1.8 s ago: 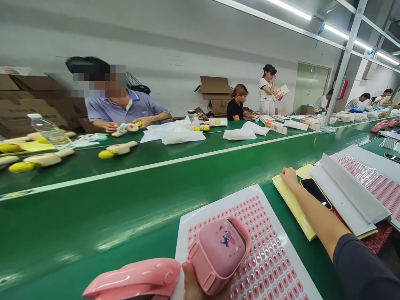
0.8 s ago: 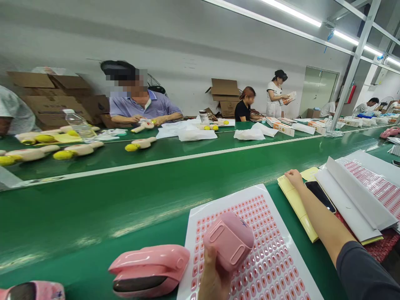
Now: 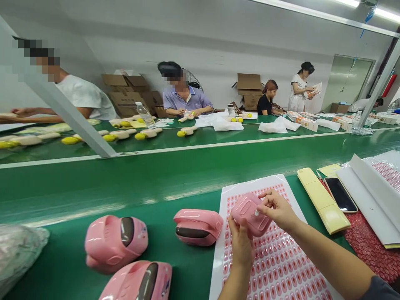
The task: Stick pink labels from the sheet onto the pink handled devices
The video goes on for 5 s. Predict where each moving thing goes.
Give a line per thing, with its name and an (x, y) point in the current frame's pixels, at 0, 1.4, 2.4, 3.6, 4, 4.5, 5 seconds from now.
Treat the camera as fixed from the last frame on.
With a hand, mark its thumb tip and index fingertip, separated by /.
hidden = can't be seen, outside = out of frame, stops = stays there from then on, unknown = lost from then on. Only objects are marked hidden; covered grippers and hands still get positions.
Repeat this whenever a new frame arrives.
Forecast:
pink handled device: (251, 214) (253, 214) (256, 221) (253, 218) stops
left hand: (241, 215)/(238, 206) (252, 217)/(245, 203) (245, 219)/(243, 207) (242, 213)/(241, 205) (244, 214)/(242, 205) (244, 213)/(242, 205) (243, 215)/(238, 205)
right hand: (254, 208)/(259, 213) (260, 208)/(259, 188) (300, 167)/(302, 165) (299, 168)/(301, 165) (299, 168)/(300, 165) (300, 165)/(301, 163) (270, 175)/(271, 174)

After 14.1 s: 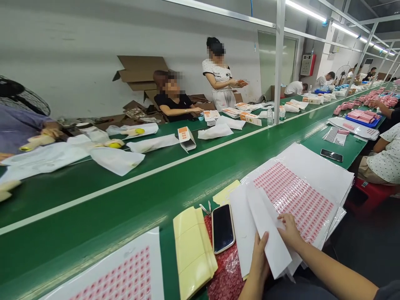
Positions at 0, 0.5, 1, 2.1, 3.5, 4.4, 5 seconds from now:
folded white backing sheets: (269, 229) (263, 228) (271, 224) (266, 231) (259, 234) (250, 247) (238, 261)
white sheet in clear plastic: (242, 225) (242, 225) (242, 225) hidden (221, 249) (222, 269) (216, 281)
left hand: (266, 232)/(265, 222) (253, 236)/(263, 225) (275, 243)/(251, 217) unknown
right hand: (273, 228)/(274, 218) (271, 229)/(270, 218) (281, 230)/(261, 227) (267, 225)/(265, 222) (262, 224)/(262, 216) (236, 244)/(229, 251) (215, 269)/(220, 268)

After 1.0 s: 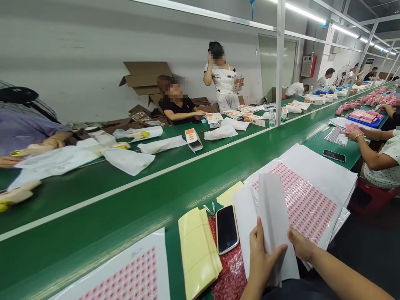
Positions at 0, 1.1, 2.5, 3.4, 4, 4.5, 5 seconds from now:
folded white backing sheets: (275, 223) (270, 231) (262, 234) (254, 247) (243, 261) (268, 223) (268, 223)
white sheet in clear plastic: (244, 223) hidden (226, 249) (227, 269) (221, 280) (231, 267) (231, 267)
right hand: (285, 230)/(265, 227) (270, 225)/(269, 222) (266, 225)/(265, 216) (240, 244)/(233, 251) (220, 269)/(224, 268) (224, 266)/(226, 267) (215, 263)/(219, 260)

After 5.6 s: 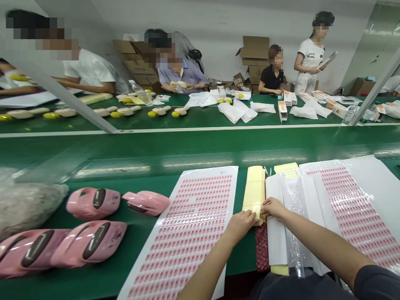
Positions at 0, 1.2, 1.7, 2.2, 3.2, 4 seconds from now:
long yellow backing sheet: (254, 194) (248, 211) hidden hidden (297, 218) (297, 210)
white sheet in clear plastic: (279, 227) (279, 227) (279, 227) (279, 227) (275, 209) (276, 204)
left hand: (256, 219)/(252, 219) (238, 243)/(245, 239) unknown
right hand: (259, 203)/(259, 204) (254, 230)/(254, 201) (256, 205)/(255, 199) (307, 188)/(288, 191) (294, 216)/(298, 202) (292, 214)/(289, 205)

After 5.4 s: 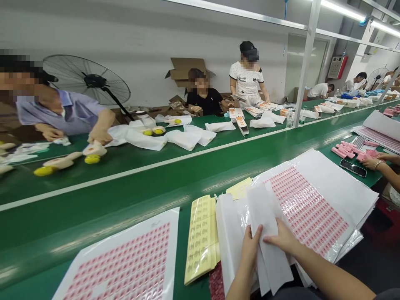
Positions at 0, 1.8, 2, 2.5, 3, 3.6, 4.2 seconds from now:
folded white backing sheets: (269, 236) (253, 204) (255, 212) (245, 242) (238, 256) (251, 237) (230, 250)
white sheet in clear plastic: (231, 238) (231, 238) (231, 238) (231, 238) (231, 238) (219, 262) (238, 278)
left hand: (260, 223)/(258, 222) (256, 221)/(252, 215) (262, 220)/(256, 214) (241, 220)/(236, 215) (197, 220)/(212, 220) (226, 255)/(210, 244) (225, 265)/(219, 251)
right hand: (264, 240)/(266, 221) (248, 239)/(254, 210) (248, 253)/(251, 219) (255, 253)/(251, 250) (246, 263)/(249, 265) (251, 231)/(248, 233) (236, 259)/(238, 256)

